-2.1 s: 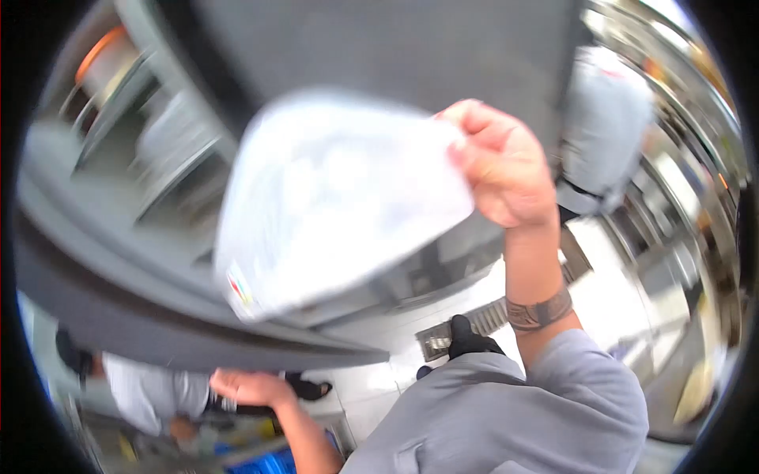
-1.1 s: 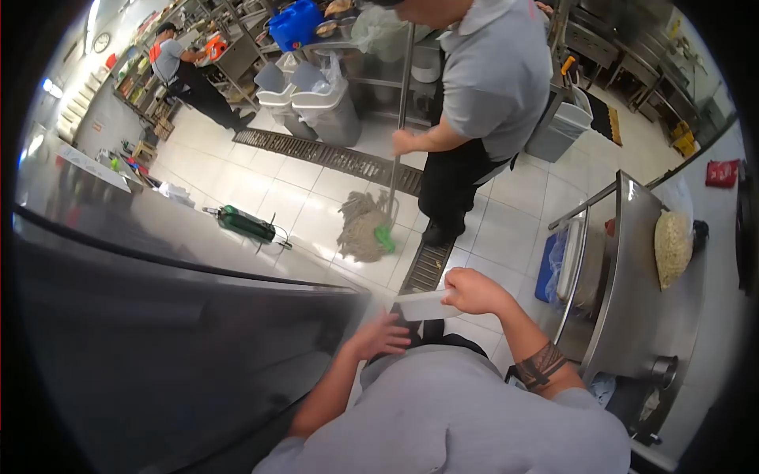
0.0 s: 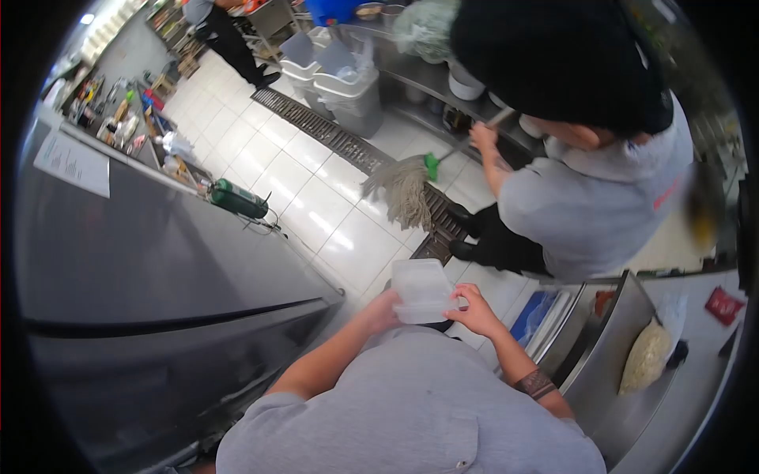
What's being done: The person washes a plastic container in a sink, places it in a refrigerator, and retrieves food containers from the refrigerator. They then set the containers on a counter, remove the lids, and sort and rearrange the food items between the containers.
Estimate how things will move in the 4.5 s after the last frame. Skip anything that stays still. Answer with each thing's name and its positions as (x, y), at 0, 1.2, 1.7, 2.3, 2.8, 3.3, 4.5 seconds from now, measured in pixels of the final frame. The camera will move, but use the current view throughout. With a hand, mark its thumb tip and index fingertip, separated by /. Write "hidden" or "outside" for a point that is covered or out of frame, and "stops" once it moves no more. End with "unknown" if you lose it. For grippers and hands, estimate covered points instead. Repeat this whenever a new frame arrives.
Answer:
clear plastic container with a few white pieces: (422, 294) (420, 162) (527, 78) (552, 59) (564, 67) (573, 83) (584, 104)
clear plastic lid: (421, 284) (420, 159) (528, 77) (553, 58) (565, 67) (574, 83) (585, 104)
lidded container of pale round dumplings: hidden (586, 47) (586, 47) hidden hidden hidden (550, 67)
left hand: (404, 300)/(413, 293) (328, 244)/(329, 251) (412, 138)/(410, 141) (504, 48)/(505, 52) (569, 45)/(568, 47) (567, 41)/(564, 43) (526, 64)/(521, 70)
right hand: (448, 313)/(455, 299) (447, 179)/(445, 174) (536, 99)/(541, 98) (514, 85)/(513, 89) (558, 86)/(554, 91) (570, 100)/(567, 103) (590, 119)/(590, 124)

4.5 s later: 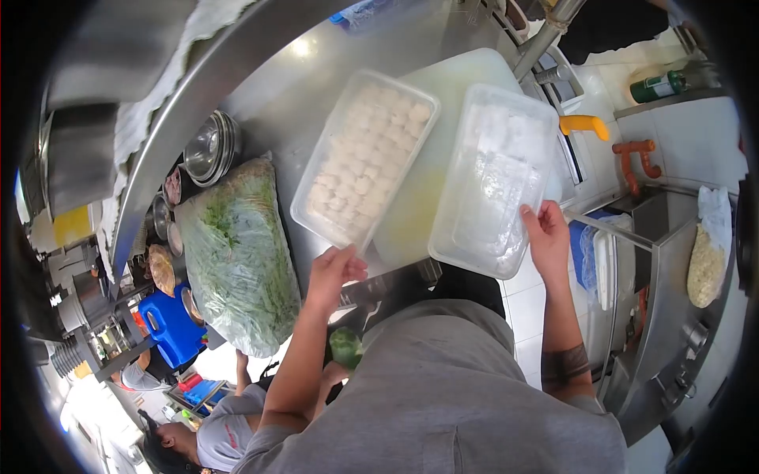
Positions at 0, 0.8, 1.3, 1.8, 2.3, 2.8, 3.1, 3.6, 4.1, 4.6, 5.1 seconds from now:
clear plastic container with a few white pieces: (493, 184) (489, 196) (487, 182) (488, 181) (473, 234) (523, 345) (527, 289) (491, 186) hidden hidden hidden
clear plastic lid: (493, 181) (490, 193) (488, 179) (491, 178) (474, 232) (525, 345) (529, 288) (493, 183) hidden hidden hidden
lidded container of pale round dumplings: (365, 160) (329, 228) (321, 229) stops
left hand: (350, 247)/(358, 257) (337, 293)/(341, 272) (392, 324)/(402, 321) (490, 287)/(480, 259) (446, 301)/(455, 281) (458, 358)/(474, 345) (468, 339)/(485, 319) (502, 265)/(502, 250) (556, 417)/(555, 411) (528, 458)/(530, 453) outside
right hand: (527, 209)/(530, 212) (499, 270)/(503, 255) (511, 311)/(512, 300) (491, 427)/(489, 427) (496, 396)/(493, 396) (495, 397)/(493, 396) (476, 410)/(473, 410) (472, 410)/(471, 409) outside outside outside

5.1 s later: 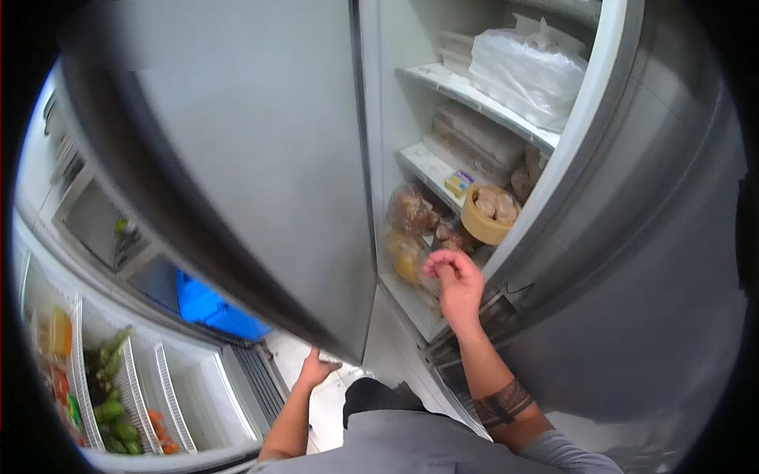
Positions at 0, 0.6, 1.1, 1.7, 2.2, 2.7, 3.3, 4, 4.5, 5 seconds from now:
lidded container with beige contents: (458, 45) (448, 39) (429, 20) (489, 3) (435, 425) outside outside hidden hidden hidden
clear plastic container full of white pieces: (457, 64) (457, 64) (457, 64) (454, 60) (452, 57) (374, 58) outside hidden hidden hidden
clear plastic lid: hidden hidden hidden hidden hidden (372, 47) outside hidden hidden hidden
steel refrigerator door: (255, 166) (252, 151) (244, 83) (244, 83) (244, 83) (244, 83) (244, 83) hidden hidden hidden
left hand: (340, 365)/(325, 344) (278, 318)/(275, 315) (381, 177)/(389, 170) (439, 56)/(441, 39) (439, 52)/(436, 38) (300, 39)/(305, 16) outside unknown
right hand: (440, 261)/(432, 257) (463, 39)/(466, 35) (444, 17)/(445, 9) outside (446, 468)/(457, 473) outside outside unknown

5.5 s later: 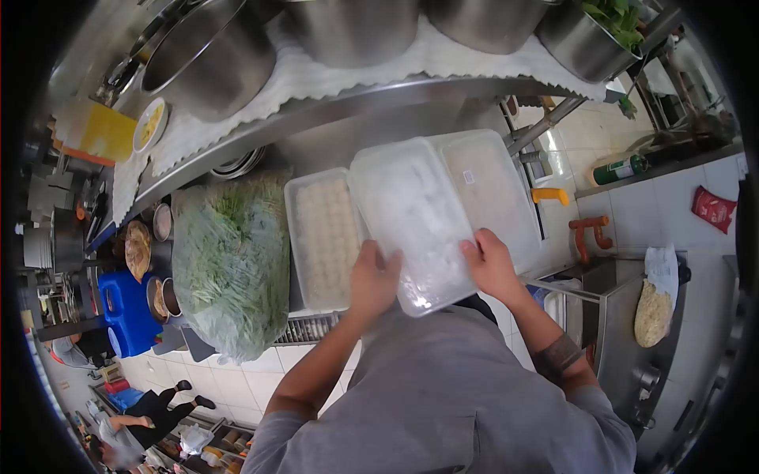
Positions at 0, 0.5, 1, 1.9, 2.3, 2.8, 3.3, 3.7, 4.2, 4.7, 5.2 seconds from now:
clear plastic container full of white pieces: (415, 225) (496, 198) (496, 203) (500, 204) (494, 198) (494, 198) (497, 204) stops
clear plastic lid: (415, 223) (497, 195) (497, 201) (503, 199) (404, 135) (347, 120) stops
left hand: (402, 252)/(387, 256) (472, 202)/(455, 199) (463, 151)/(439, 135) (457, 141)/(429, 132) (360, 117)/(366, 112) (332, 118)/(329, 121) (488, 184)/(486, 130) (488, 186)/(485, 137) (487, 183)/(483, 141) (491, 197)/(489, 156) (485, 203)/(489, 152)
right hand: (468, 245)/(482, 248) (545, 232)/(552, 232) (541, 243)/(549, 249) (559, 225)/(562, 229) (530, 187)/(526, 186) (514, 220)/(518, 206) (509, 197)/(515, 183) (507, 199)/(514, 187) (507, 200)/(513, 191) (503, 198)/(513, 191) (498, 189)/(512, 183)

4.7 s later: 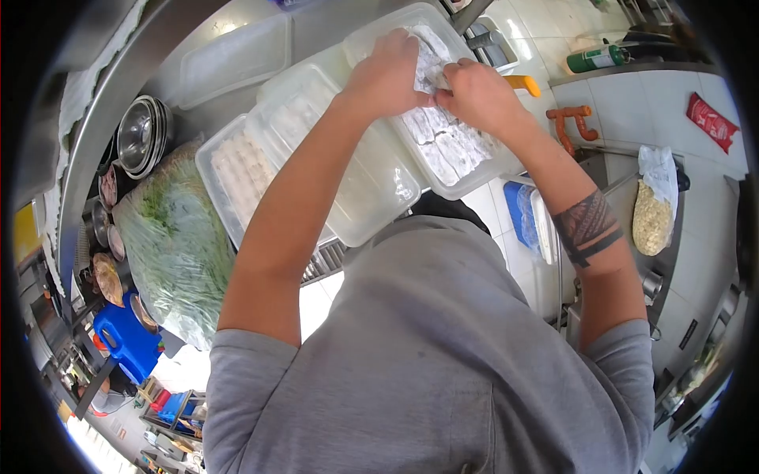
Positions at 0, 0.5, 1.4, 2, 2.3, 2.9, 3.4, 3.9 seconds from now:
clear plastic container with a few white pieces: (358, 166) (358, 166) (358, 166) (358, 166) (358, 166) (335, 150) stops
clear plastic lid: (358, 164) (358, 164) (358, 164) (358, 164) (358, 164) (335, 147) stops
left hand: (428, 96)/(413, 46) (421, 106)/(413, 40) (419, 107)/(412, 41) (420, 108)/(411, 39) (415, 102)/(407, 40) (242, 120)/(241, 118) (254, 123)/(251, 113) (260, 122)/(258, 107)
right hand: (445, 96)/(457, 85) (434, 85)/(453, 74) (432, 85)/(449, 76) (430, 84)/(448, 79) (432, 85)/(440, 74) (382, 206)/(384, 164) (399, 211)/(412, 199) (379, 218)/(410, 207)

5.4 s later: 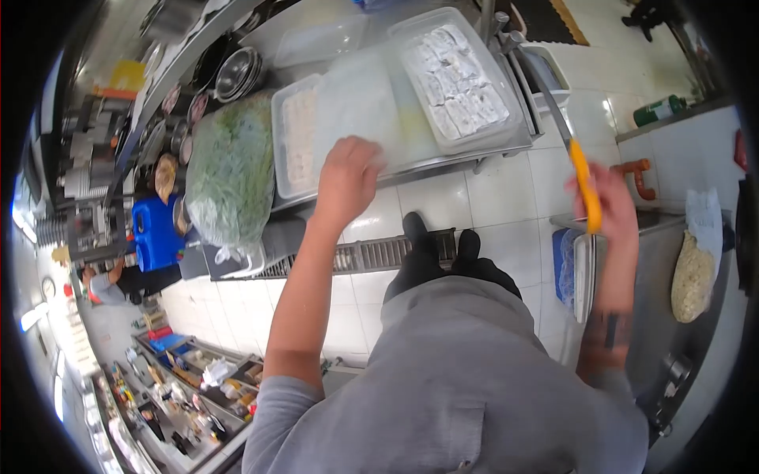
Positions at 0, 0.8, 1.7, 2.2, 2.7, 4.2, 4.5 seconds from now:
clear plastic container with a few white pieces: (358, 116) (349, 95) (377, 131) (378, 132) (380, 135) (376, 122) (376, 122)
clear plastic lid: (357, 110) (343, 89) (377, 125) (379, 129) (382, 130) (290, 133) (292, 140)
large knife with yellow handle: (574, 148) (488, 218) (489, 215) (488, 218) (472, 211) (576, 225) (561, 158)
left hand: (379, 165)/(377, 153) (375, 126)/(368, 109) (389, 124)/(372, 107) (393, 125)/(373, 110) (396, 123)/(382, 108) (313, 175)/(312, 168) (312, 193)/(312, 186)
right hand: (584, 178)/(572, 163) (498, 256)/(504, 235) (497, 255)/(504, 235) (495, 257)/(502, 235) (477, 249)/(485, 226) (586, 243)/(575, 252) (568, 158)/(565, 174)

